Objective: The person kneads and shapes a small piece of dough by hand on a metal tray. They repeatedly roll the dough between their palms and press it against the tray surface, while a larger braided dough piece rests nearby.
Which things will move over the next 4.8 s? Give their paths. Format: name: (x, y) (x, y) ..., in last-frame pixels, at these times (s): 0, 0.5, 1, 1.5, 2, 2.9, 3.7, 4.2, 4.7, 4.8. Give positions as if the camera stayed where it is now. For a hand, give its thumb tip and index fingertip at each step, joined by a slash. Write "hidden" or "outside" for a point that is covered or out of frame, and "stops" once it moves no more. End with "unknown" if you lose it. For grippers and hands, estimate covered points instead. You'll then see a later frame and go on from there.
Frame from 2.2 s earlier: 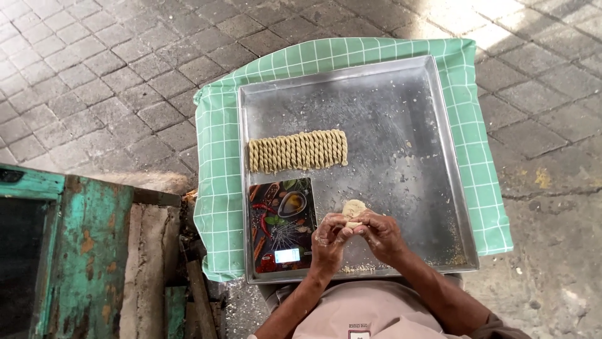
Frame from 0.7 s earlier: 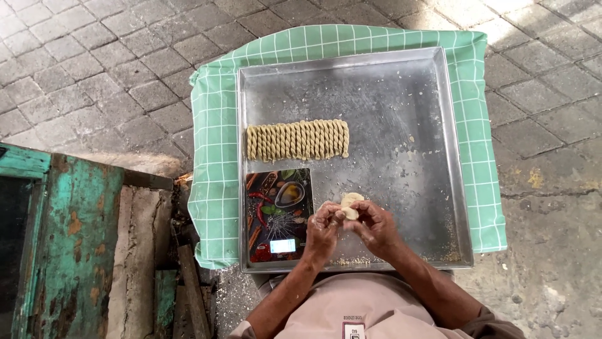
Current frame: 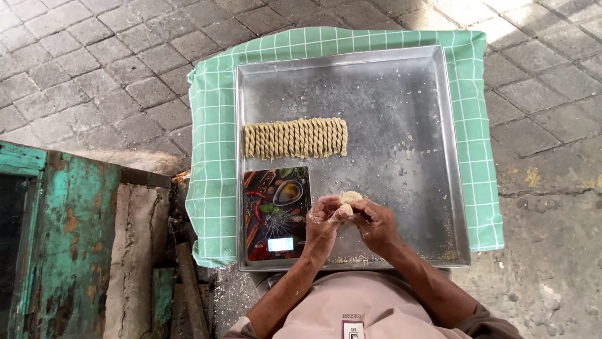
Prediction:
left hand: (347, 208)/(342, 200) (347, 210)/(356, 227) (354, 217)/(344, 211) (339, 215)/(346, 227) (347, 219)/(341, 215) (357, 220)/(349, 219) (348, 218)/(352, 228) (346, 221)/(348, 227) (345, 210)/(351, 222) (345, 211)/(351, 227)
right hand: (347, 215)/(350, 209) (352, 221)/(354, 214) (350, 217)/(347, 216) (349, 221)/(350, 213) (347, 219)/(345, 208) (360, 210)/(356, 219) (348, 233)/(353, 221) (349, 229)/(346, 212) (347, 226)/(352, 216) (347, 226)/(345, 214)

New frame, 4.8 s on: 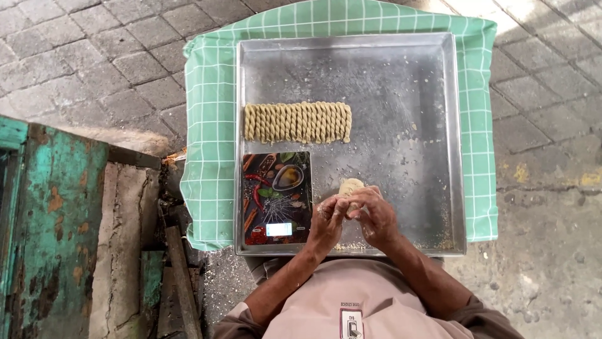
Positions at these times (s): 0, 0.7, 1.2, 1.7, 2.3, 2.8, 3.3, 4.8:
small piece of pale dough: (351, 207) (350, 205) (351, 199) (352, 195) (347, 197) (345, 196) (348, 195) hidden
left hand: (348, 197)/(353, 214) (358, 210)/(351, 200) (335, 198)/(351, 194) (354, 201)/(350, 189) (349, 203)/(345, 197) (344, 196)/(343, 194) (343, 190)/(349, 191) (304, 222)/(322, 162)
right hand: (349, 213)/(348, 201) (355, 201)/(354, 210) (350, 203)/(352, 189) (354, 198)/(347, 192) (349, 205)/(349, 194) (350, 197)/(349, 193) (351, 192)/(351, 191) (350, 233)/(359, 164)

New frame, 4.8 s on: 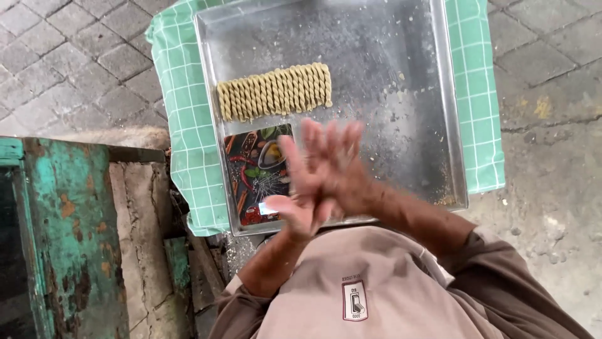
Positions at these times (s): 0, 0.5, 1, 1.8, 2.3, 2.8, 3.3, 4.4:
left hand: (270, 201)/(281, 134) (275, 198)/(294, 135) (280, 244)/(278, 157) (282, 183)/(285, 122) (253, 190)/(274, 121) (268, 194)/(267, 143) (267, 178)/(281, 129) (291, 156)/(327, 118)
right hand: (329, 203)/(329, 128) (317, 210)/(294, 167) (322, 267)/(281, 213) (327, 210)/(323, 129) (307, 218)/(292, 164) (314, 266)/(280, 226) (302, 201)/(300, 129) (332, 137)/(345, 86)

